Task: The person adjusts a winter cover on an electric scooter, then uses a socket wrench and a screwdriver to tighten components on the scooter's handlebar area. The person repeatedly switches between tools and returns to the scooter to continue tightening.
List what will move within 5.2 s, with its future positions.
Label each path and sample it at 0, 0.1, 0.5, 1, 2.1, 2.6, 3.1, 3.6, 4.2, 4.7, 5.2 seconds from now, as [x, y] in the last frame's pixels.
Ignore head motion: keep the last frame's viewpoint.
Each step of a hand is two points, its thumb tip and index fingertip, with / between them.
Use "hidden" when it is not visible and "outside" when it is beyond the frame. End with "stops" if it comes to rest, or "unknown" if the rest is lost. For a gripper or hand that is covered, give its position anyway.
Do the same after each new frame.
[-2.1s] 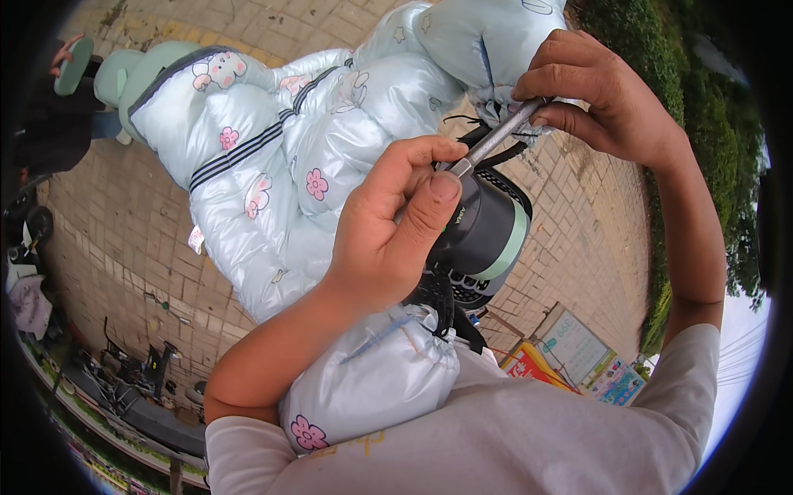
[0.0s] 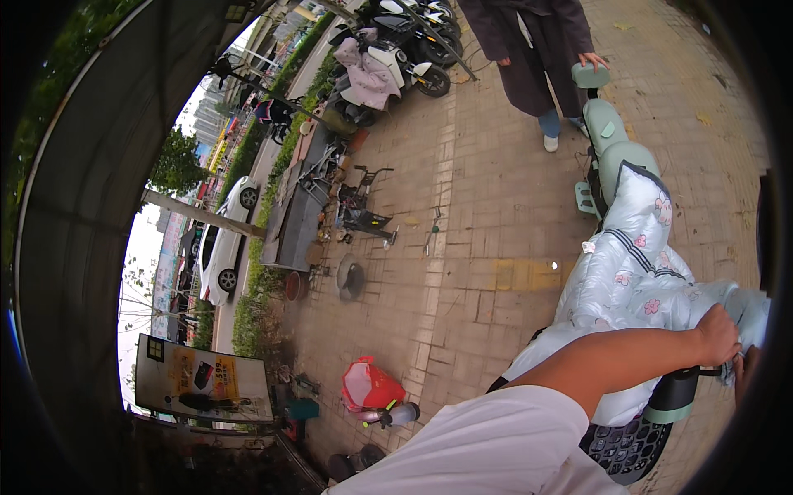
metal socket wrench: [711, 372] [712, 371] [734, 348] [727, 358] [697, 405] [678, 411] [668, 413] [643, 418] [624, 431] [623, 459] [622, 424]
long thin metal hex key: hidden hidden hidden hidden hidden hidden hidden hidden [721, 327] [624, 240] [582, 218]
left hand: [729, 351]/[722, 344] [735, 345]/[723, 339] [739, 320]/[719, 326] [738, 318]/[721, 322] [714, 371]/[703, 356] [701, 386]/[697, 361] [691, 394]/[695, 362] [680, 393]/[688, 360] [748, 302]/[721, 311] [616, 148]/[611, 183] [561, 141]/[556, 164]

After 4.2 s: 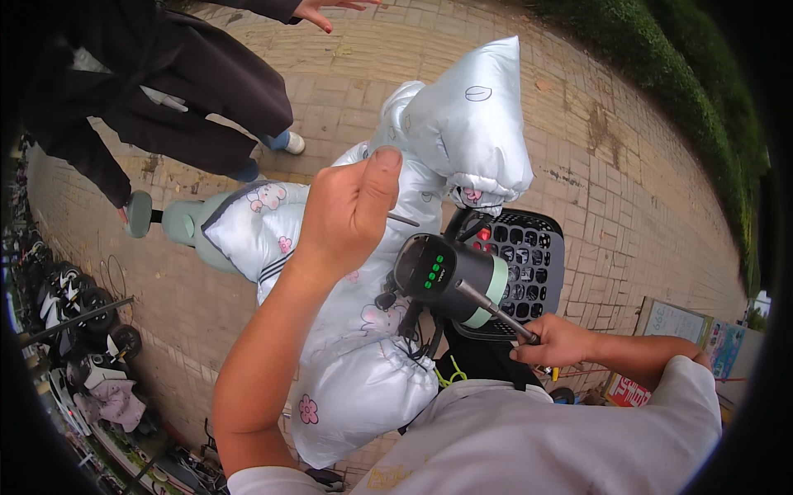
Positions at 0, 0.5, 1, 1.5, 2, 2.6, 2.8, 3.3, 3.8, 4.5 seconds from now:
metal socket wrench: [498, 313] [533, 335] [482, 368] [494, 371] [509, 303] [368, 317] [243, 450] outside outside [214, 430]
long thin metal hex key: [396, 218] [256, 341] [239, 354] [248, 353] [271, 345] [255, 437] [261, 463] outside outside [232, 434]
left hand: [377, 154]/[377, 204] [163, 312]/[196, 335] [166, 338]/[186, 359] [175, 336]/[194, 358] [187, 350]/[210, 371] [215, 463]/[236, 475] [236, 487]/outside outside outside [367, 451]/[373, 444]
right hand: [511, 355]/[533, 358] [505, 389]/[522, 401] [452, 417]/[468, 429] [455, 419]/[474, 433] [477, 360]/[502, 368] [367, 390]/[403, 387] [277, 481]/[290, 474] outside outside [224, 431]/[225, 425]

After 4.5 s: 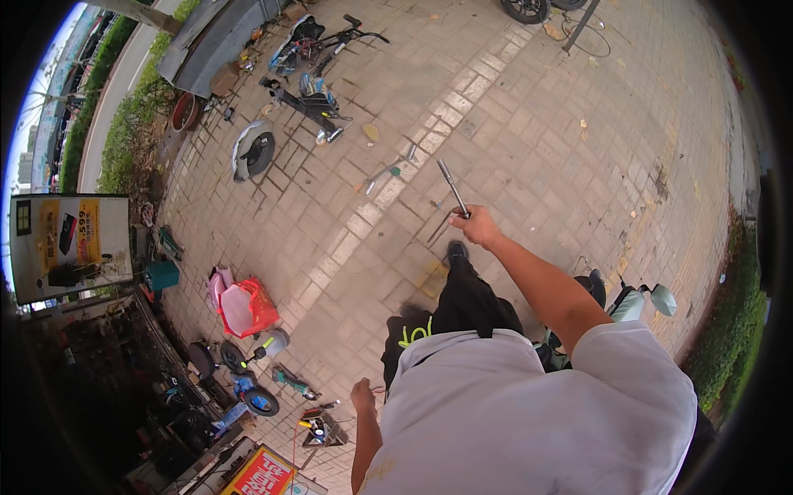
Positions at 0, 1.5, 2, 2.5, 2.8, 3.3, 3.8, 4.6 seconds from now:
metal socket wrench: [454, 191] [330, 409] stops
long thin metal hex key: [440, 228] [345, 421] stops
left hand: [364, 379]/[369, 381] [303, 430]/[305, 423] outside outside/[506, 491] outside [509, 489]/[512, 489] [513, 484]/[509, 483] [526, 483]/[525, 482]
right hand: [451, 221]/[457, 225] [308, 461]/[298, 455] outside outside outside outside outside outside

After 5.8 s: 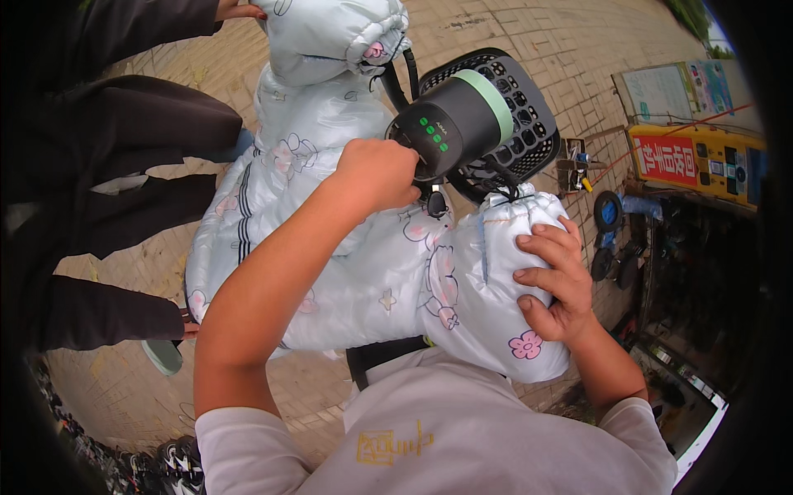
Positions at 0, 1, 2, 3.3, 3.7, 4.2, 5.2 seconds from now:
left hand: [406, 193]/[399, 174] [705, 390]/[711, 377] [583, 396]/[581, 401] [651, 373]/[649, 372] [640, 321]/[636, 321] [657, 282]/[652, 283] [654, 266]/[652, 270]

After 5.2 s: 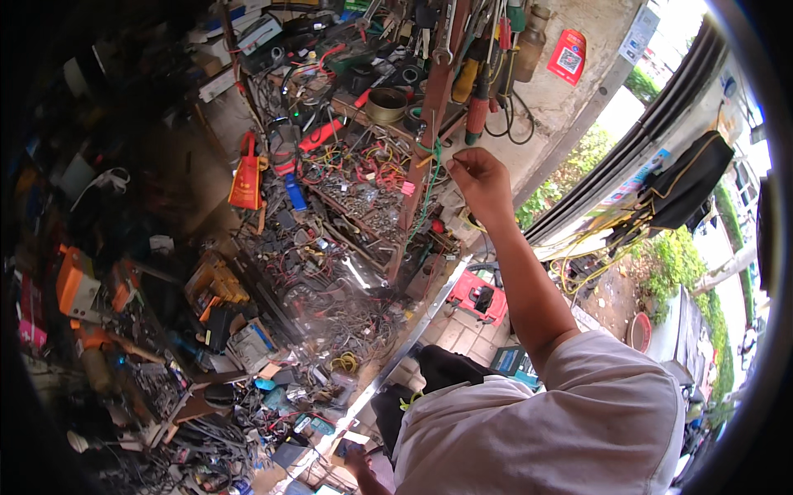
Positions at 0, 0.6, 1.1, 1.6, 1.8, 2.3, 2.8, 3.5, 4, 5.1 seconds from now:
green-handled screwdriver: hidden [462, 43] [462, 43] [462, 43] [462, 43] [464, 50] [436, 349] outside outside hidden
left hand: [348, 445]/[359, 448] [315, 370]/[318, 374] [423, 125]/[405, 116] [416, 126]/[402, 131] [414, 156]/[410, 155] [371, 297]/[368, 294] [332, 396]/[327, 388] outside outside unknown
right hand: [450, 162]/[454, 161] [425, 135]/[436, 137] [427, 144]/[430, 140] [444, 169]/[448, 163] [454, 162]/[456, 157] [444, 82]/[440, 76] [452, 353]/[444, 335] outside outside unknown

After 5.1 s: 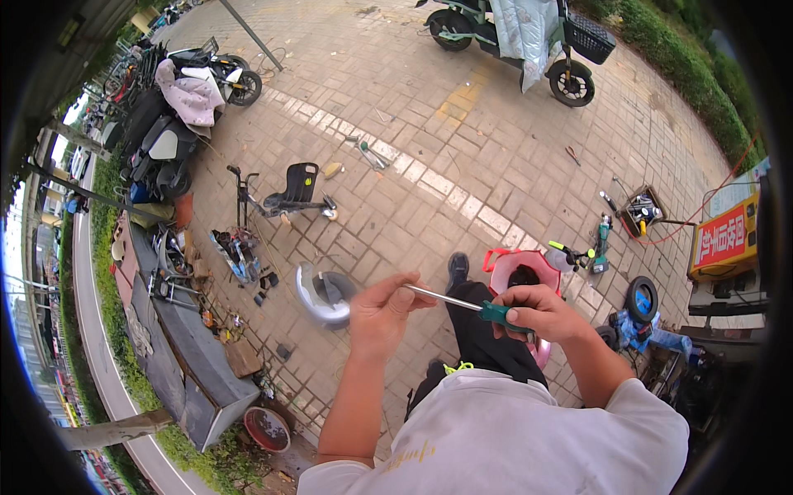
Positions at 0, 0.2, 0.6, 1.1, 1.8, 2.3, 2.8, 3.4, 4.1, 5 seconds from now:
green-handled screwdriver: [483, 309] [478, 158] [479, 22] outside outside outside outside stops
left hand: [404, 293]/[414, 273] [407, 160]/[415, 150] [431, 23]/[442, 29] outside/[445, 2] outside outside outside outside outside outside
right hand: [508, 316]/[492, 314] [498, 190]/[485, 195] [497, 55]/[490, 59] outside outside outside outside stops

